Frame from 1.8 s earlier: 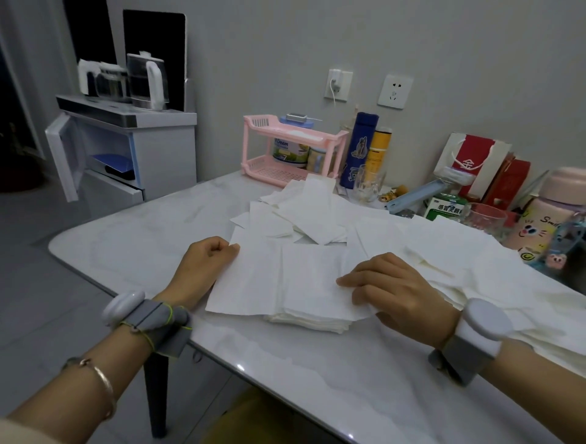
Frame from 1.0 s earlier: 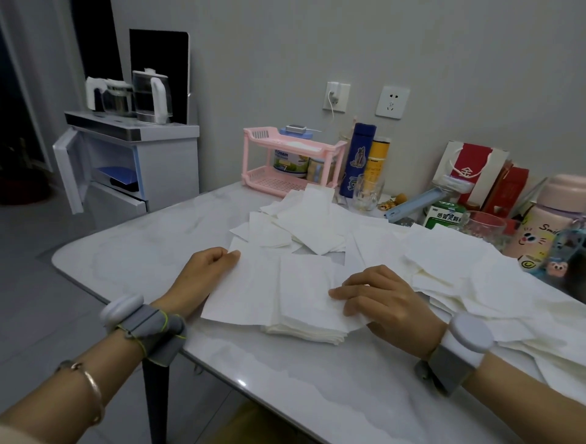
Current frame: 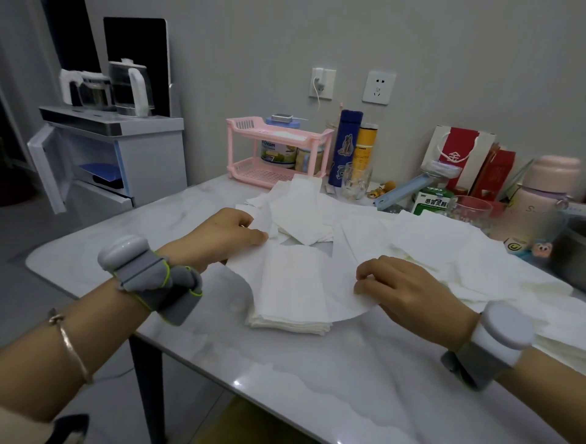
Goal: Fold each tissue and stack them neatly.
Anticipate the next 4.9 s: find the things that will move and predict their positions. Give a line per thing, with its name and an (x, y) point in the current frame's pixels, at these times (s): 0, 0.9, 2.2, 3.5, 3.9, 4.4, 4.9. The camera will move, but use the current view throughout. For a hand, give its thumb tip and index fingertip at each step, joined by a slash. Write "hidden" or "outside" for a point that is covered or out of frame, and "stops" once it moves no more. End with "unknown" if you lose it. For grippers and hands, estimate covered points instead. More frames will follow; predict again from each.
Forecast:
white tissue: (258, 256) (290, 288) (290, 288) hidden hidden hidden hidden
white tissue: (322, 284) (347, 300) (347, 300) (347, 300) (347, 300) (347, 300) (300, 275)
white tissue: (366, 238) (366, 238) (292, 206) (262, 272) (281, 273) (243, 296) (243, 296)
left hand: (265, 231)/(257, 233) (256, 252)/(256, 247) (279, 199)/(291, 208) (230, 250)/(217, 255) (291, 286)/(294, 248) (292, 324)/(307, 277) (277, 279)/(297, 252)
right hand: (370, 273)/(363, 282) (406, 253)/(398, 240) (319, 203)/(316, 204) (301, 257)/(313, 252) (340, 271)/(324, 241) (341, 258)/(335, 246) (310, 214)/(301, 234)

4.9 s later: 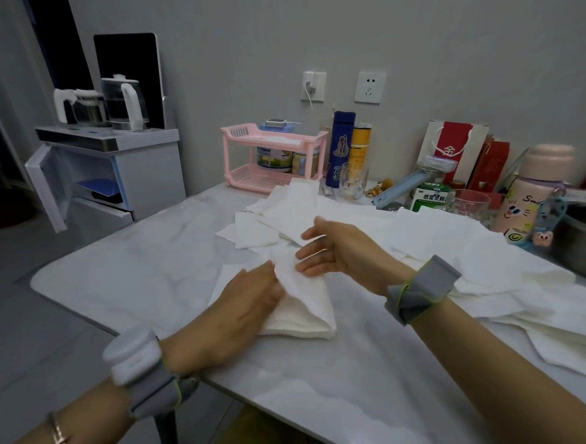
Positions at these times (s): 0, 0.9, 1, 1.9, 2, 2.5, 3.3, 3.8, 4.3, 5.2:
white tissue: (303, 282) (303, 295) (303, 295) (303, 295) (303, 295) (303, 295) hidden hidden hidden hidden
white tissue: (231, 277) (231, 277) (231, 277) (231, 277) (231, 277) (231, 277) (231, 277) (235, 305) (240, 301) (294, 284)
white tissue: hidden (358, 237) (355, 239) (354, 185) (341, 187) (327, 190) (334, 281) (363, 316) stops
left hand: (281, 286)/(298, 257) (239, 265)/(240, 259) (238, 263)/(242, 263) (292, 219)/(295, 227) (317, 216)/(316, 236) (284, 215)/(282, 204) (265, 265)/(281, 276) (237, 286)/(202, 286) (233, 285)/(209, 282) (294, 238)/(297, 268)
right hand: (310, 219)/(302, 239) (344, 256)/(348, 259) (343, 251)/(349, 253) (404, 151)/(376, 142) (394, 150)/(362, 140) (368, 212)/(355, 192) (373, 240)/(361, 253) (299, 281)/(289, 271) (289, 305)/(280, 290) (308, 287)/(296, 283)

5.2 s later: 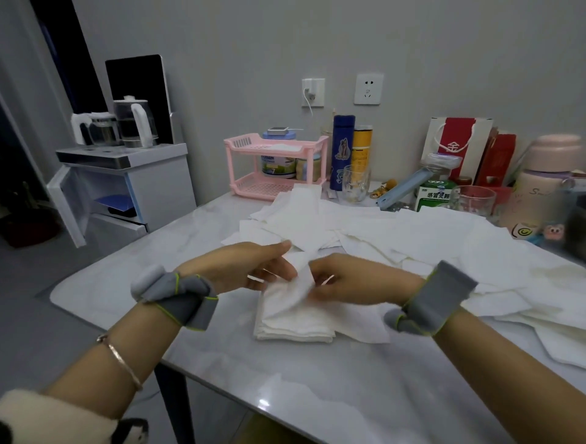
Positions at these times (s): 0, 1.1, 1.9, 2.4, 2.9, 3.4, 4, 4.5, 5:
white tissue: (288, 288) (291, 301) (291, 301) hidden hidden hidden hidden hidden hidden
white tissue: (355, 320) (355, 320) (355, 320) (355, 320) (355, 320) (355, 320) (355, 301) (296, 275) (296, 289)
white tissue: hidden (359, 200) (254, 257) (255, 275) (232, 307) stops
left hand: (291, 243)/(295, 272) (228, 244)/(238, 245) (255, 239)/(271, 239) (237, 263)/(246, 264) (221, 254)/(199, 231) (310, 338)/(318, 288) (298, 325)/(319, 289) (288, 305)/(303, 279) (236, 273)/(234, 258)
right hand: (307, 291)/(296, 287) (380, 183)/(383, 183) (307, 218)/(302, 218) (306, 274)/(320, 256) (333, 259)/(342, 254) (341, 285)/(326, 250) (343, 255)/(339, 260) (316, 225)/(303, 257) (327, 258)/(319, 257)

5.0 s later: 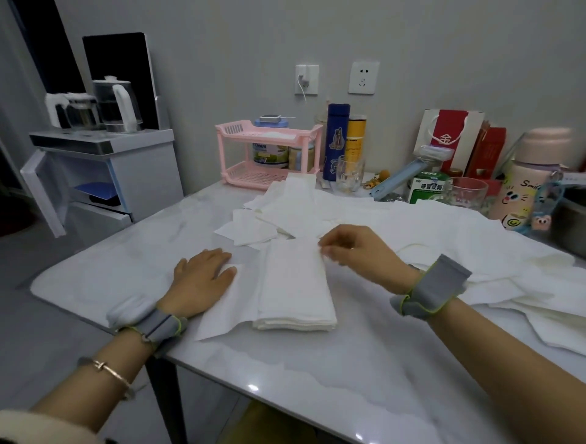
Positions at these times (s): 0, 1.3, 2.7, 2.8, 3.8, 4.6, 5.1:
white tissue: (238, 295) (238, 295) (238, 295) (238, 295) (238, 295) (248, 303) (245, 287)
white tissue: hidden (371, 212) (342, 268) (340, 270) (379, 300) stops
left hand: (232, 263)/(229, 248) (225, 256)/(227, 253) (283, 237)/(278, 230) (284, 237)/(277, 228) (237, 261)/(216, 265) (233, 277)/(210, 279) (226, 256)/(213, 255)
right hand: (327, 248)/(319, 246) (381, 193)/(379, 206) (351, 243)/(355, 227) (350, 246)/(357, 228) (312, 253)/(304, 233) (289, 296)/(283, 271) (294, 289)/(306, 281)

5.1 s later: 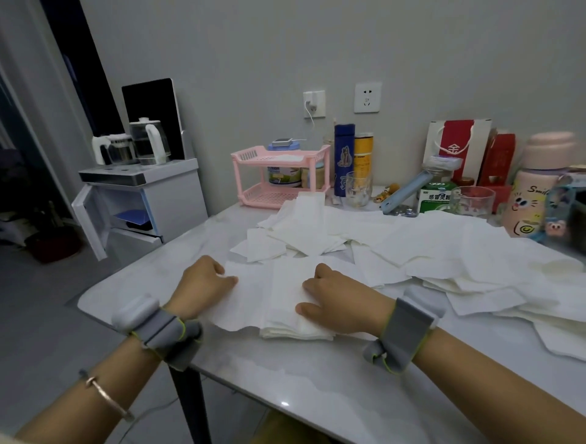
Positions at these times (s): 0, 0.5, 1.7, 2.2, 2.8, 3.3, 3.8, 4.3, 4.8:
white tissue: (243, 298) (293, 296) (293, 296) (293, 296) hidden hidden hidden hidden hidden
white tissue: (298, 293) (298, 293) (298, 293) (298, 293) (298, 293) (298, 293) (298, 293) (348, 291) (293, 291)
white tissue: hidden hidden (375, 264) (315, 227) (269, 266) (265, 284) (228, 310) stops
left hand: (235, 272)/(223, 271) (281, 237)/(285, 246) (268, 280)/(268, 269) (301, 233)/(297, 205) (246, 236)/(258, 250) (238, 254)/(232, 273) (314, 327)/(318, 267) (308, 331)/(315, 281) (245, 250)/(269, 254)
right hand: (295, 300)/(308, 293) (349, 249)/(336, 249) (405, 239)/(407, 246) (345, 184)/(352, 188) (321, 218)/(323, 211) (302, 249)/(308, 237) (335, 262)/(322, 252) (346, 257)/(347, 248) (297, 248)/(296, 258)

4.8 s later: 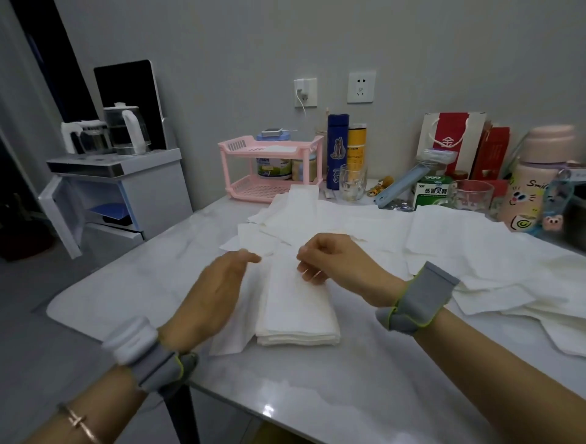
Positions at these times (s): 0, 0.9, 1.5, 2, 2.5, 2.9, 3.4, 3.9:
white tissue: hidden (364, 261) (351, 250) (359, 242) (330, 244) (323, 269) (328, 263) (326, 291)
left hand: (242, 250)/(267, 253) (235, 278)/(238, 270) (235, 278)/(238, 273) (215, 267)/(216, 255) (319, 253)/(316, 228) (311, 227)/(321, 236) (283, 250)/(258, 261) (288, 267)/(269, 262)
right hand: (299, 246)/(297, 258) (364, 270)/(369, 268) (359, 225)/(360, 231) (382, 201)/(383, 196) (345, 187)/(345, 183) (282, 257)/(281, 220) (346, 239)/(352, 238) (350, 288)/(361, 275)

